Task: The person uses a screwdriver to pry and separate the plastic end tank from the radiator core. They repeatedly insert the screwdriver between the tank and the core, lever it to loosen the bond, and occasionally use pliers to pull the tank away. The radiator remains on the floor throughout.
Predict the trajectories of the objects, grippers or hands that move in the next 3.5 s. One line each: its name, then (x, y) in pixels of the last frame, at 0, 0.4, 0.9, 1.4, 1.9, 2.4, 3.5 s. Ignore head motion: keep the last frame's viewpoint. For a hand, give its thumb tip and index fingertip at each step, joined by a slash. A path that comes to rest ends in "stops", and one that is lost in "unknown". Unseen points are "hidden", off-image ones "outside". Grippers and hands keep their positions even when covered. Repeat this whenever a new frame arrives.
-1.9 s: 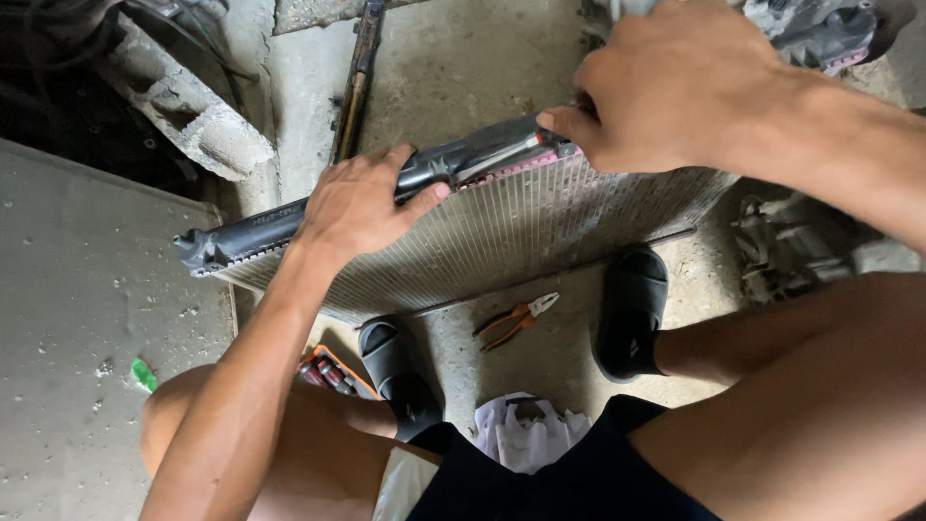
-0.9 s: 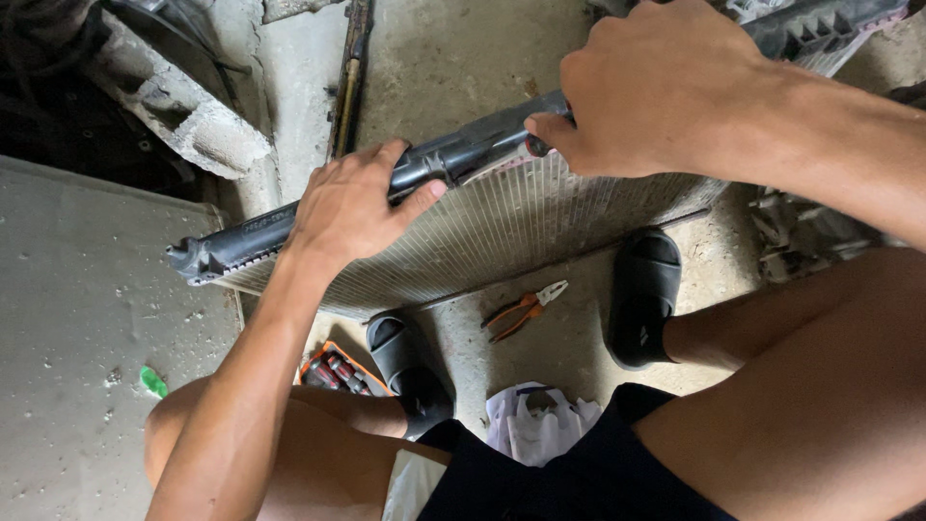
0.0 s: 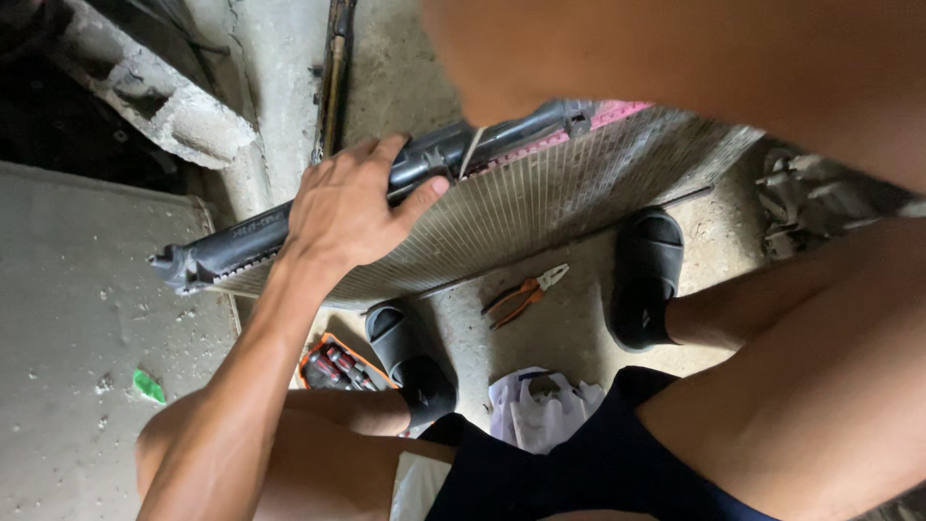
car radiator with black plastic end tank: (499, 195) (467, 237) (505, 199) (509, 202) (505, 212) (494, 225) (516, 195)
screwdriver with black and red handle: (477, 135) (488, 135) (500, 135) (501, 134) (468, 167) hidden (481, 142)
left hand: (443, 185)/(401, 144) (429, 198)/(401, 169) (441, 192)/(402, 143) (435, 193)/(396, 147) (436, 196)/(402, 148) (439, 201)/(402, 161) (440, 198)/(405, 146)
right hand: (516, 111)/(582, 81) (488, 120)/(538, 93) (552, 82)/(551, 73) (553, 83)/(560, 70) (561, 97)/(568, 81) (527, 93)/(544, 75) (491, 101)/(533, 91)

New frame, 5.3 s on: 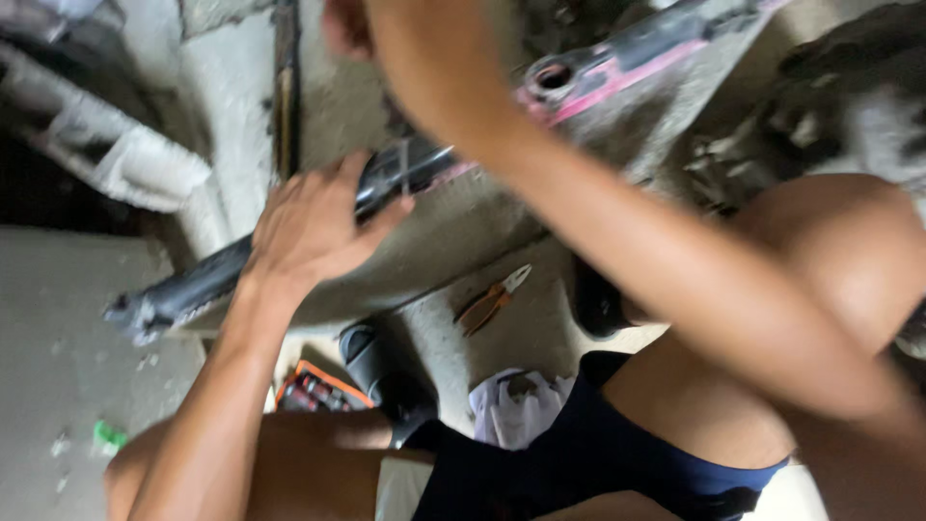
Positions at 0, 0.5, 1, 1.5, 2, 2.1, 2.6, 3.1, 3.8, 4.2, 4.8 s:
car radiator with black plastic end tank: (463, 205) (447, 223) (444, 227) (446, 224) (446, 224) (446, 224) (446, 220) (454, 225) (459, 210) (449, 197) (450, 203)
screwdriver with black and red handle: hidden (425, 127) (446, 134) (430, 141) (424, 132) (429, 131) (406, 132) (487, 124) (509, 138) (523, 124) (559, 118)
left hand: (406, 204)/(363, 167) (404, 206)/(355, 174) (408, 228)/(358, 170) (401, 224)/(358, 170) (398, 219)/(353, 172) (398, 219)/(353, 172) (391, 225)/(349, 179) (398, 222)/(358, 163) (399, 224)/(397, 199) (390, 208)/(387, 196) (357, 182)/(347, 190)

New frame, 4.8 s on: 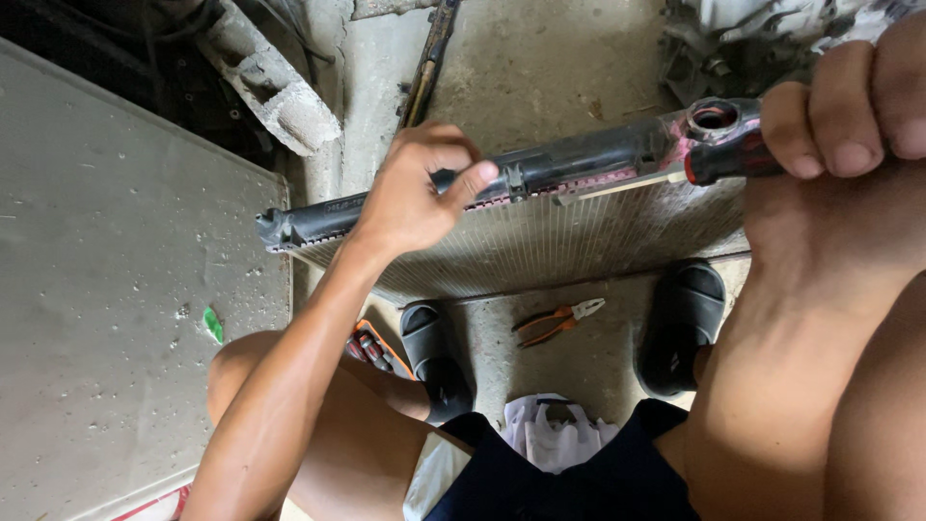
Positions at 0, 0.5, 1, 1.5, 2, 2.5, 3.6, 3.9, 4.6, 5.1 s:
car radiator with black plastic end tank: (572, 217) (562, 218) (560, 208) (547, 236) (557, 208) (571, 203) stops
screwdriver with black and red handle: (723, 162) (713, 165) (653, 172) (507, 166) (523, 257) (519, 247) (550, 273) (524, 267) (529, 263) (489, 339)
left hand: (495, 175)/(482, 180) (475, 142)/(460, 145) (456, 166)/(461, 158) (536, 210)/(540, 216) (462, 171)/(451, 152) (463, 184)/(460, 179) (464, 180)/(459, 175) (462, 178)/(458, 173) (460, 182)/(458, 167) (475, 205)/(465, 158)
right hand: outside/(864, 160) outside/(841, 153) (845, 66)/(768, 147) (539, 151)/(535, 117) (519, 265)/(528, 262) (513, 264)/(521, 270) (530, 264)/(542, 260) (506, 266)/(521, 263) (506, 259)/(518, 260) (458, 326)/(492, 335)

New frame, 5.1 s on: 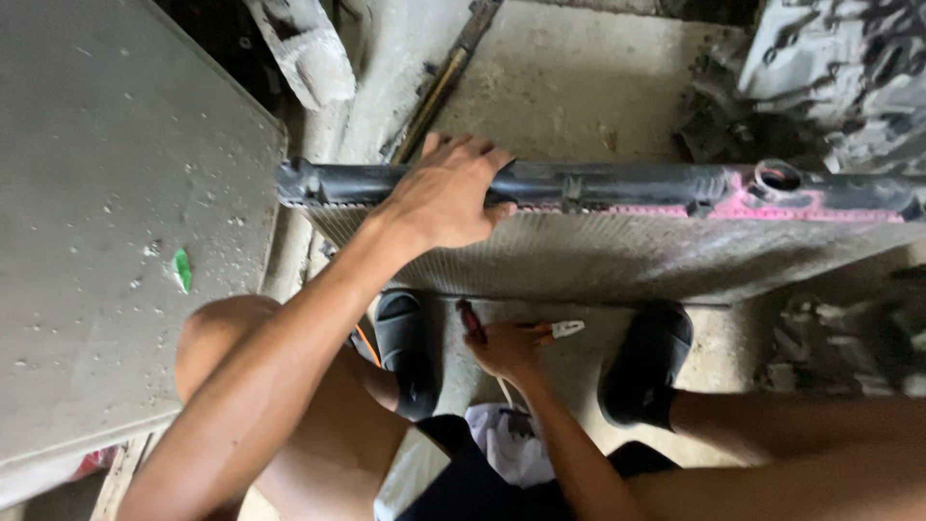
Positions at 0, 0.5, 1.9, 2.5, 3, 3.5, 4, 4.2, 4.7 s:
car radiator with black plastic end tank: (608, 229) (608, 234) (576, 227) (585, 232) (527, 244) (519, 242) (542, 241) (533, 226) (557, 222)
screwdriver with black and red handle: (482, 344) (493, 372) (480, 390) stops
orange-handled pliers: (544, 331) (544, 331) (532, 301) (579, 186) (468, 182) (486, 173) (500, 184) (494, 247) (433, 337)
left hand: (509, 209)/(507, 159) (506, 218)/(517, 173) (434, 89)/(416, 115) (416, 188)/(440, 168) (427, 189)/(435, 177) (435, 176)/(434, 168) (425, 200)/(444, 175) (414, 198)/(448, 173) (366, 205)/(403, 179)
right hand: (449, 325)/(478, 340) (483, 374)/(489, 372) (537, 288)/(535, 258) (657, 159)/(642, 124) (495, 161)/(461, 102) (507, 127)/(487, 117) (515, 105)/(515, 93) (480, 205)/(484, 207) (428, 348)/(425, 353)

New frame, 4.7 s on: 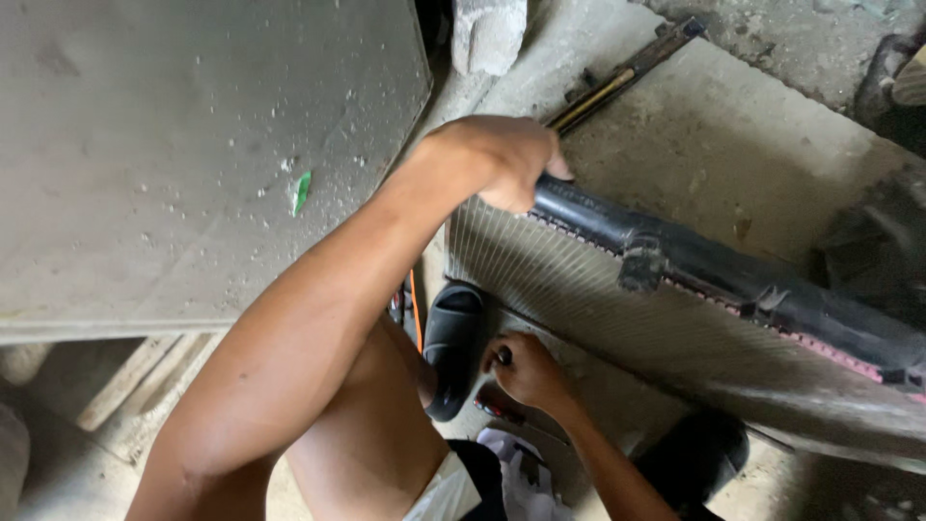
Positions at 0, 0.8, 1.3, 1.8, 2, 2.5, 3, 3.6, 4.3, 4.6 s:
car radiator with black plastic end tank: (723, 318) (714, 321) (700, 315) (656, 328) (651, 330) (657, 333) (709, 327) (685, 291) (725, 323) (734, 330)
screwdriver with black and red handle: (515, 418) (485, 399) (480, 399) hidden hidden hidden hidden (541, 332) outside outside
orange-handled pliers: (503, 356) (586, 393) stops
left hand: (516, 208)/(559, 194) (487, 213)/(521, 204) (473, 229)/(523, 211) (463, 254)/(513, 233) (459, 264)/(505, 242) (464, 259)/(507, 236) (481, 220)/(524, 206) (653, 207)/(647, 195) (732, 248)/(675, 214) (720, 253)/(672, 214)
right hand: (492, 363)/(486, 366) (482, 393)/(490, 372) (485, 403)/(482, 389) (477, 420)/(477, 406) (474, 423)/(475, 409) (473, 416)/(476, 402) (499, 402)/(503, 394) (524, 347)/(529, 332) outside outside

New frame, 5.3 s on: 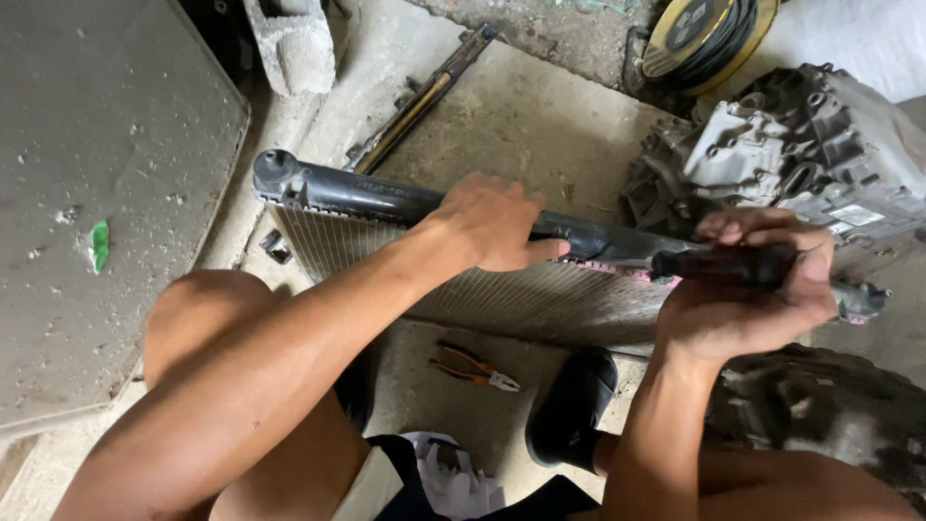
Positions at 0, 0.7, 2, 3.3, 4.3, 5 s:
screwdriver with black and red handle: (680, 265) (674, 215) (667, 230) (666, 222) (653, 178) (678, 218)
left hand: (567, 252)/(530, 211) (552, 267)/(524, 208) stops
right hand: (834, 269)/(753, 249) (826, 162)/(721, 196) (786, 181)/(692, 210) (794, 171)/(700, 197) (769, 68)/(687, 122) (796, 156)/(708, 195)

